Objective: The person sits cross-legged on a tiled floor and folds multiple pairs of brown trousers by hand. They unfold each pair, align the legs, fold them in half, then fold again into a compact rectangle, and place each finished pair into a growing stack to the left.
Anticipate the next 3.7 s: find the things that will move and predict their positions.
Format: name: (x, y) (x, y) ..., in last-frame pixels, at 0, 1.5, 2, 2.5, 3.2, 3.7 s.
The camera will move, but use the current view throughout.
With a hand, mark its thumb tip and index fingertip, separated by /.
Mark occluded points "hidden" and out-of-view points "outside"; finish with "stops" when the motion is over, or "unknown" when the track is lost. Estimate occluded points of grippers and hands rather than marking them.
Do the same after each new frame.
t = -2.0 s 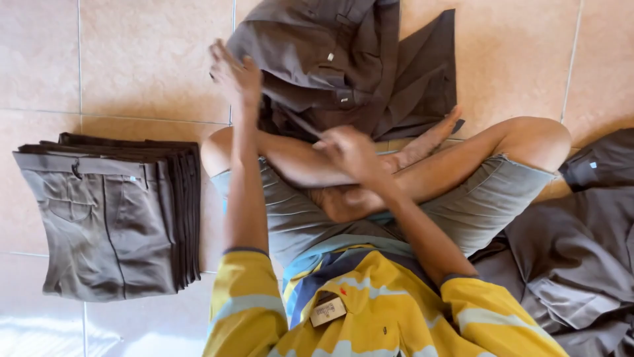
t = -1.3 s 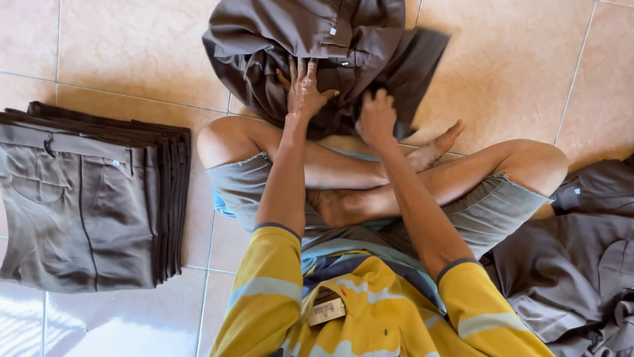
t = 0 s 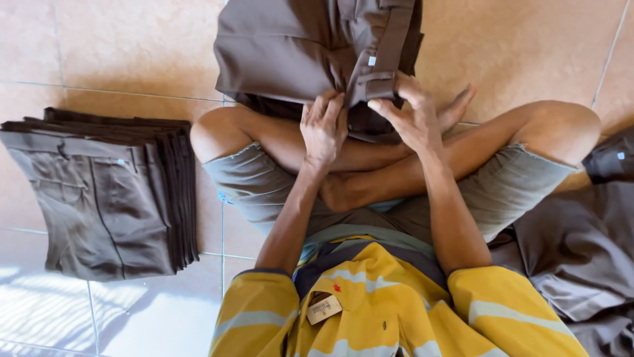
brown trousers: (317, 60) (315, 78) (319, 67) (334, 59) (318, 55) (315, 51)
left hand: (344, 105)/(346, 98) (262, 65)/(268, 67) (241, 19)/(241, 22) (390, 62)/(388, 45) (362, 65)/(374, 55) (295, 19)/(282, 12)
right hand: (367, 101)/(373, 84) (407, 115)/(403, 92) (376, 116)/(381, 122) (397, 122)/(410, 77) (392, 94)/(398, 80) (346, 109)/(360, 86)

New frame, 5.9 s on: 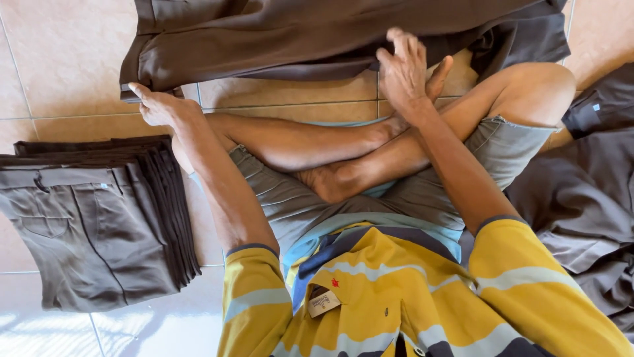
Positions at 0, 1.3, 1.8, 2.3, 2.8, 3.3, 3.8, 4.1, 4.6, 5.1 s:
brown trousers: (332, 38) (344, 4) (301, 44) outside (280, 11) (263, 7) (256, 17) (262, 13) (265, 16) (271, 17)
left hand: (130, 85)/(141, 93) (318, 24)/(321, 9) outside outside (240, 63)/(231, 43) (243, 70)/(228, 45) (237, 49)/(209, 43) (249, 41)/(228, 26) (260, 48)/(236, 31) (301, 69)/(282, 38)
right hand: (386, 64)/(383, 62) (387, 27)/(381, 22) (434, 20)/(426, 14) outside (395, 48)/(392, 47) (412, 23)/(417, 27) (412, 27)/(420, 34) (417, 16)/(427, 22) (426, 13)/(434, 28) (440, 17)/(449, 17)

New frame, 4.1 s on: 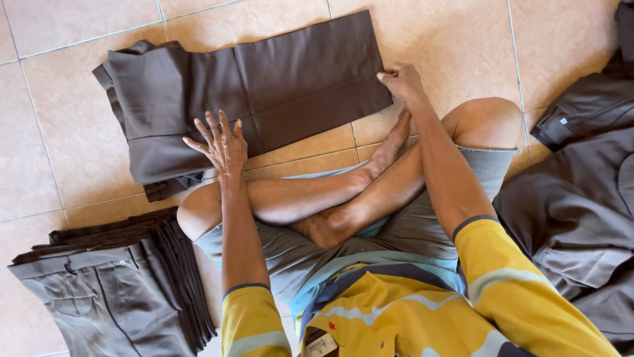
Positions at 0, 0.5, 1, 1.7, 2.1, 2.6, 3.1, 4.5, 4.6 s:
brown trousers: (246, 97) (248, 98) (254, 98) (247, 101) (246, 102) (244, 104) (258, 99) (269, 95) (269, 96)
left hand: (238, 121)/(219, 112) (249, 124)/(227, 114) (286, 134)/(266, 113) (291, 137)/(271, 112) (292, 137)/(272, 112) (293, 138)/(273, 112) (296, 139)/(276, 112) (294, 143)/(274, 113) (294, 144)/(274, 112)
right hand: (379, 74)/(389, 78) (386, 71)/(396, 81) (400, 71)/(407, 71) (388, 73)/(396, 64) (370, 83)/(369, 74) (375, 69)/(386, 72) (390, 70)/(394, 64) (441, 67)/(449, 56) (440, 64)/(446, 54)

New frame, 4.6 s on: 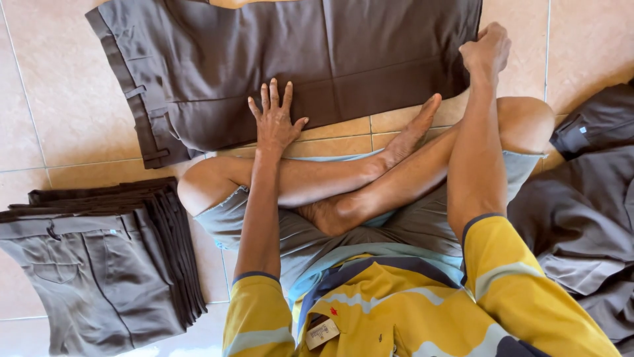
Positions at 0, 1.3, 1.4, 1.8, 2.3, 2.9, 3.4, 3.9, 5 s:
brown trousers: (284, 64) (292, 64) (292, 66) (267, 66) (270, 66) (266, 65) (274, 71) (313, 62) (282, 60)
left hand: (305, 120)/(289, 83) (319, 121)/(310, 86) (316, 118)/(309, 88) (288, 91)/(290, 89) (297, 97)/(288, 95) (282, 104)/(276, 107) (281, 107)/(275, 106) (319, 109)/(312, 95) (332, 111)/(341, 106)
right hand: (470, 52)/(479, 41) (418, 65)/(434, 44) (424, 65)/(430, 49) (351, 63)/(343, 51) (423, 36)/(435, 39) (412, 49)/(423, 52) (415, 52)/(426, 51) (474, 2)/(489, 2) (358, 74)/(371, 67)

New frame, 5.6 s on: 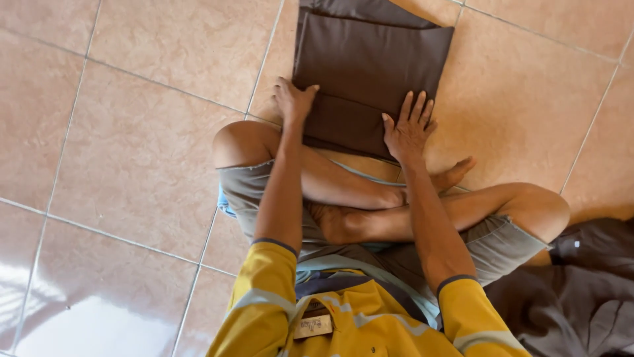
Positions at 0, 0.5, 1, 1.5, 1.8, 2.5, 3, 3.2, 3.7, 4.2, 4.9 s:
brown trousers: (369, 77) (365, 74) (387, 58) (395, 74) (390, 71) (404, 82) (396, 68) (397, 69) (398, 80) (372, 78) (366, 82)
left hand: (315, 91)/(278, 78) (339, 48)/(321, 35) (438, 100)/(450, 79) (354, 114)/(353, 103) (310, 84)/(298, 74) (335, 112)/(327, 104) (337, 40)/(327, 15) (338, 40)/(327, 15) (335, 118)/(314, 91) (327, 90)/(308, 64) (330, 97)/(312, 71)
right hand: (385, 114)/(410, 93) (408, 76)/(417, 68) (460, 102)/(432, 100) (431, 117)/(444, 118) (430, 124)/(438, 131) (363, 137)/(379, 108) (339, 144)/(336, 120) (339, 144)/(335, 120) (340, 150)/(338, 129) (434, 111)/(444, 121) (400, 115)/(418, 98)

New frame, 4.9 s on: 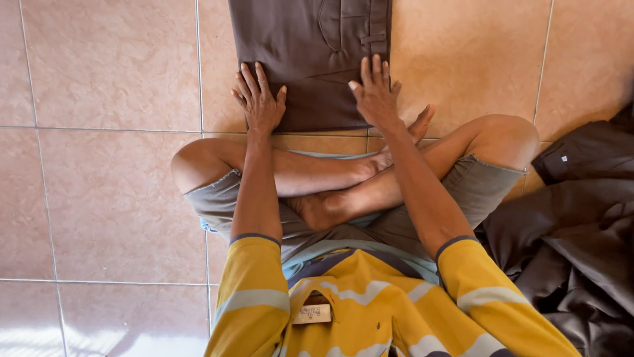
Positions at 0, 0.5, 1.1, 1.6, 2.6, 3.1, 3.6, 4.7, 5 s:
brown trousers: (312, 58) (314, 66) (318, 58) (319, 62) (321, 51) (266, 53) (224, 69) (232, 43) (221, 47)
left hand: (282, 84)/(255, 63) (264, 90)/(233, 72) (288, 77)/(250, 56) (264, 70)/(226, 55) (261, 74)/(251, 61) (183, 80)/(179, 69) (114, 108)/(112, 93) (239, 112)/(204, 95) (230, 116)/(195, 101)
right hand: (355, 80)/(368, 57) (371, 85)/(382, 89) (338, 88)/(365, 59) (370, 70)/(397, 60) (372, 55)/(385, 50) outside/(340, 1) outside (317, 82)/(322, 42) (304, 83)/(306, 42)

